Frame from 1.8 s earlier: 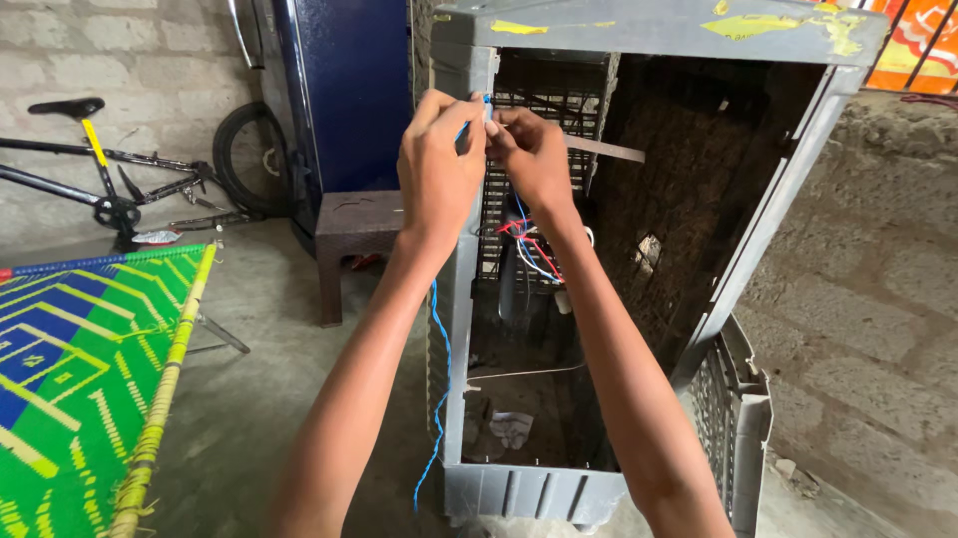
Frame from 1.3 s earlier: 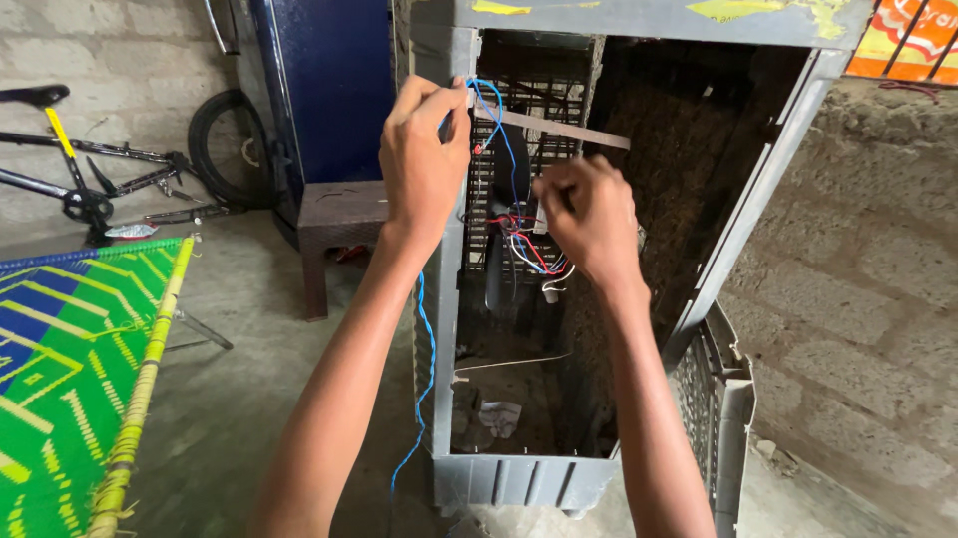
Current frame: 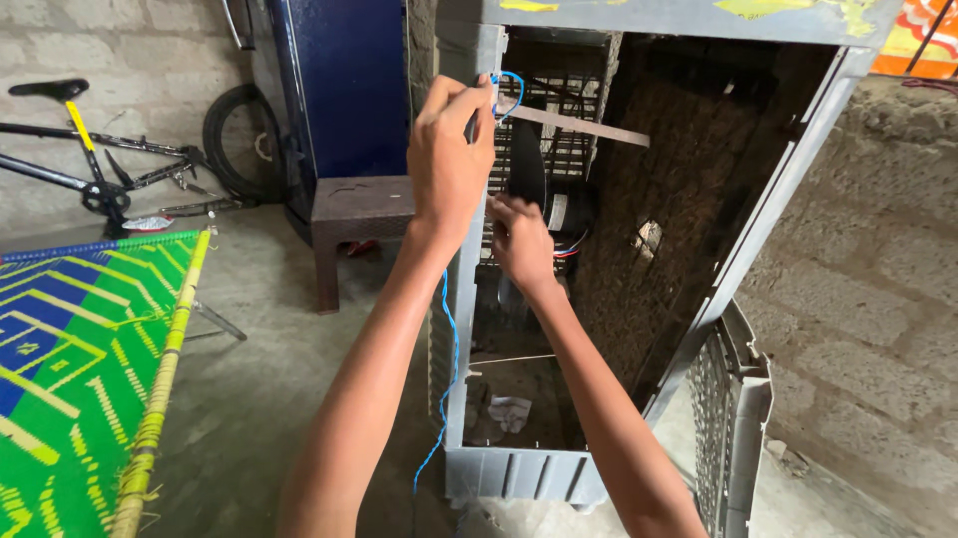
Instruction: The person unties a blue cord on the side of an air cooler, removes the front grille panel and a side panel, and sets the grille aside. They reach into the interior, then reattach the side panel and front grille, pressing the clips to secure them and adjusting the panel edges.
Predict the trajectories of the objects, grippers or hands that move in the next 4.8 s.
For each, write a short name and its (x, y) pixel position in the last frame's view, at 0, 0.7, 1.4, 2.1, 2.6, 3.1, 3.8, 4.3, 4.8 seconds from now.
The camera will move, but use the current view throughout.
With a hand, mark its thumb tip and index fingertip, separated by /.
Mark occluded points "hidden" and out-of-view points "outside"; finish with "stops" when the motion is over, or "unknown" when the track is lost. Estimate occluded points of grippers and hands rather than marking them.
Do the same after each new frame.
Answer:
blue twisted cord: (445, 291) (459, 295) (468, 262) (468, 262) (459, 236) (450, 200) (437, 323) (442, 299) (456, 297)
left hand: (489, 94)/(488, 90) (496, 141)/(484, 80) (501, 233)/(445, 179) (473, 325)/(430, 285) (454, 230)/(448, 223) (454, 196)/(457, 187) (492, 115)/(494, 92) (496, 87)/(492, 78) (507, 73)/(479, 70)
right hand: (500, 223)/(483, 197) (487, 254)/(499, 201) (515, 303)/(519, 266) (555, 358)/(557, 329) (505, 247)/(482, 188) (508, 158)/(491, 126) (526, 70)/(531, 57) (531, 71)/(518, 45) (517, 68)/(516, 56)

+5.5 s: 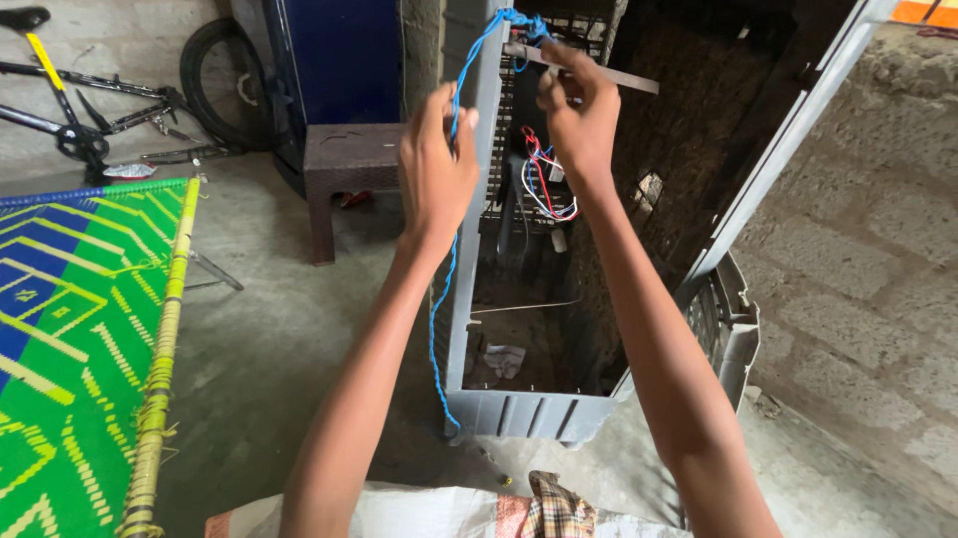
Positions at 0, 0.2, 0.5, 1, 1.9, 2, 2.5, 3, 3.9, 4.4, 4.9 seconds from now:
blue twisted cord: (454, 254) (451, 174) (465, 210) stops
grey slatted grille panel: (721, 336) (721, 336) (721, 336) (721, 336) (721, 336) (721, 336) (721, 336) (721, 336) (763, 363) (707, 376) (597, 358)
grey air cooler: (602, 209) (602, 209) (602, 209) (590, 224) (577, 226) (579, 227) (586, 224) stops
left hand: (471, 113)/(455, 86) (479, 152)/(444, 106) (499, 239)/(508, 195) (463, 339)/(460, 294) (442, 330)/(436, 289) (442, 330)/(436, 287) (445, 329)/(442, 281) (536, 355)/(483, 309) (688, 387)/(681, 344) (600, 341)/(606, 323) (488, 307)/(501, 283)
right hand: (546, 74)/(544, 38) (558, 129)/(553, 97) (608, 214)/(606, 189) (632, 353)/(664, 320) (595, 362)/(646, 320) (595, 364)/(645, 321) (593, 359)/(651, 311) (596, 340)/(602, 307) (741, 344)/(739, 336) (722, 362)/(798, 361) (657, 357)/(701, 333)

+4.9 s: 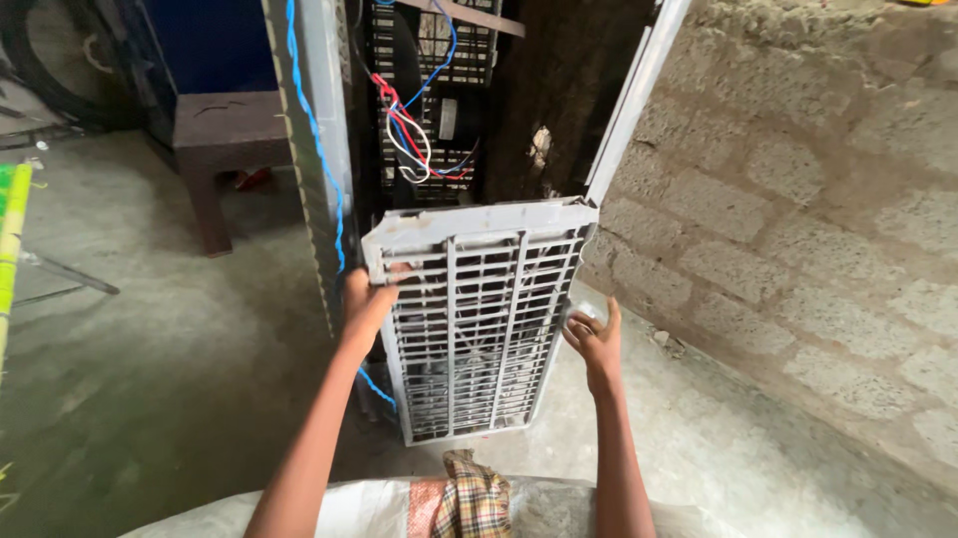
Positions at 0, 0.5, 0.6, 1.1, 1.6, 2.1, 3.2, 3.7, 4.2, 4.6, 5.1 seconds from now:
grey slatted grille panel: (474, 329) (495, 325) (496, 324) (493, 263) (489, 183) (488, 175) (487, 172) (493, 171) (491, 174) (481, 178) (480, 181)
left hand: (397, 284)/(408, 257) (425, 345)/(418, 329) (420, 348)/(415, 330) (390, 304)/(383, 303) (350, 232)/(350, 209) (355, 223)/(350, 201) (362, 176)/(349, 181) (369, 111)/(349, 27) (369, 111)/(350, 28) (358, 116)/(324, 33) (352, 119)/(321, 40)
right hand: (571, 316)/(610, 288) (549, 355)/(560, 328) (553, 356)/(563, 333) (573, 305)/(583, 296) (584, 252)/(595, 236) (578, 237)/(586, 226) (577, 233)/(609, 187) (581, 240)/(619, 190) (586, 241)/(622, 190) (577, 235)/(596, 210) (573, 237)/(593, 219)

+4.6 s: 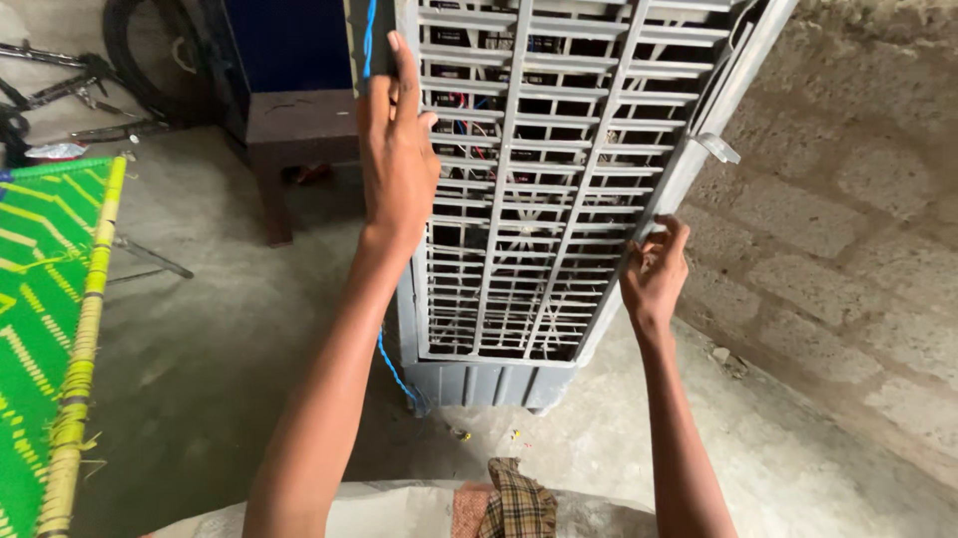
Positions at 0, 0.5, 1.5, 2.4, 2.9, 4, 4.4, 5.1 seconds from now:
left hand: (422, 118)/(396, 36) (417, 121)/(394, 43) (433, 50)/(411, 20) (447, 53)/outside (451, 54)/outside (438, 63)/outside (423, 153)/(400, 82) (419, 280)/(416, 243)
right hand: (637, 244)/(661, 218) (634, 245)/(658, 227) (683, 96)/(763, 38) (732, 137)/(781, 48) (738, 143)/(782, 43) (726, 146)/(774, 51) (689, 186)/(773, 119) (624, 292)/(637, 278)

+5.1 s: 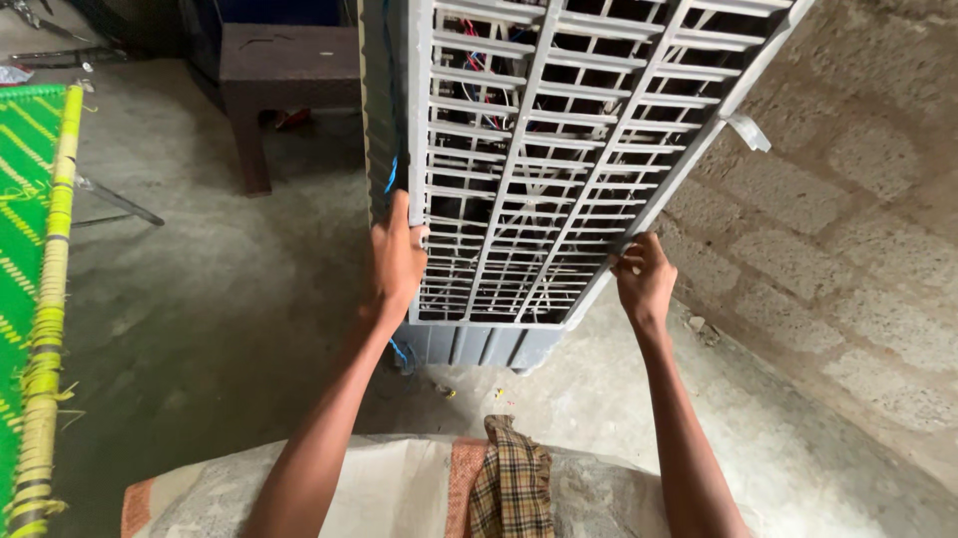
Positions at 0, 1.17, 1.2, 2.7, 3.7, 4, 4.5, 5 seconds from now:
grey slatted grille panel: (551, 157) (547, 162) (548, 162) (548, 152) (560, 132) stops
left hand: (411, 238)/(409, 200) (423, 219)/(401, 181) (423, 218)/(400, 175) (432, 199)/(412, 178) outside outside outside (445, 7)/outside
right hand: (615, 259)/(629, 246) (618, 252)/(627, 244) (619, 252)/(627, 243) (705, 56)/outside (734, 66)/outside (735, 64)/outside (722, 47)/(754, 33) (724, 44)/(746, 34)

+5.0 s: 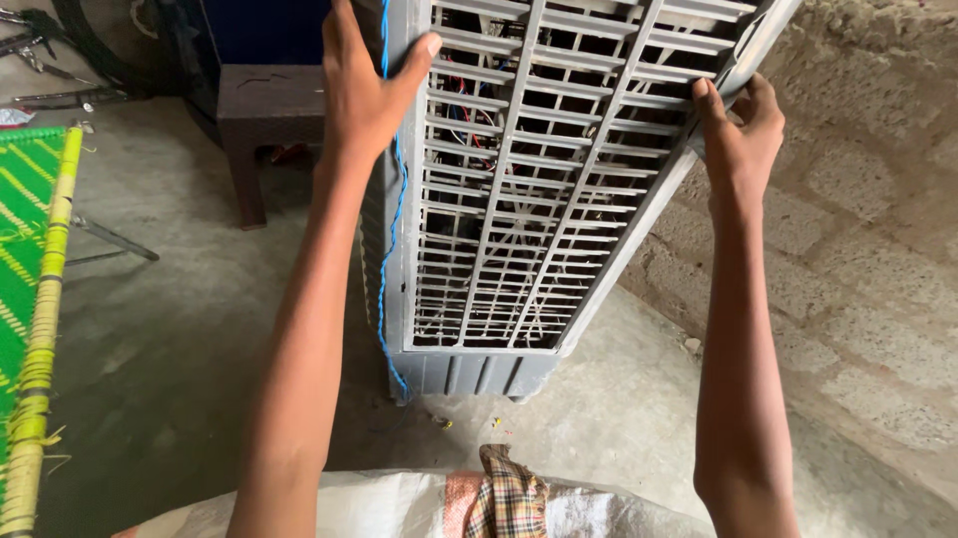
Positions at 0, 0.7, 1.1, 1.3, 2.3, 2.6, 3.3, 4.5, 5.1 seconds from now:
grey slatted grille panel: (542, 167) (538, 164) (538, 171) (540, 169) (537, 175) (535, 176) (537, 176) (536, 179) (576, 180)
grey air cooler: (524, 187) (524, 187) (524, 187) (524, 187) (524, 187) (524, 187) (524, 187) (519, 192) (553, 193)
left hand: (433, 50)/outside (414, 171)/(345, 124) (415, 173)/(343, 126) (414, 173)/(344, 126) (412, 175)/(343, 125) (412, 172)/(343, 126) (413, 173)/(343, 126) (417, 221)/(354, 171) (464, 230)/(392, 188)
right hand: (700, 79)/(720, 69) (704, 150)/(711, 157) (697, 117)/(697, 125) (702, 111)/(696, 123) (687, 136)/(733, 91) (679, 125)/(713, 101) (687, 128)/(722, 106) (640, 198)/(700, 159) (675, 190)/(734, 148)

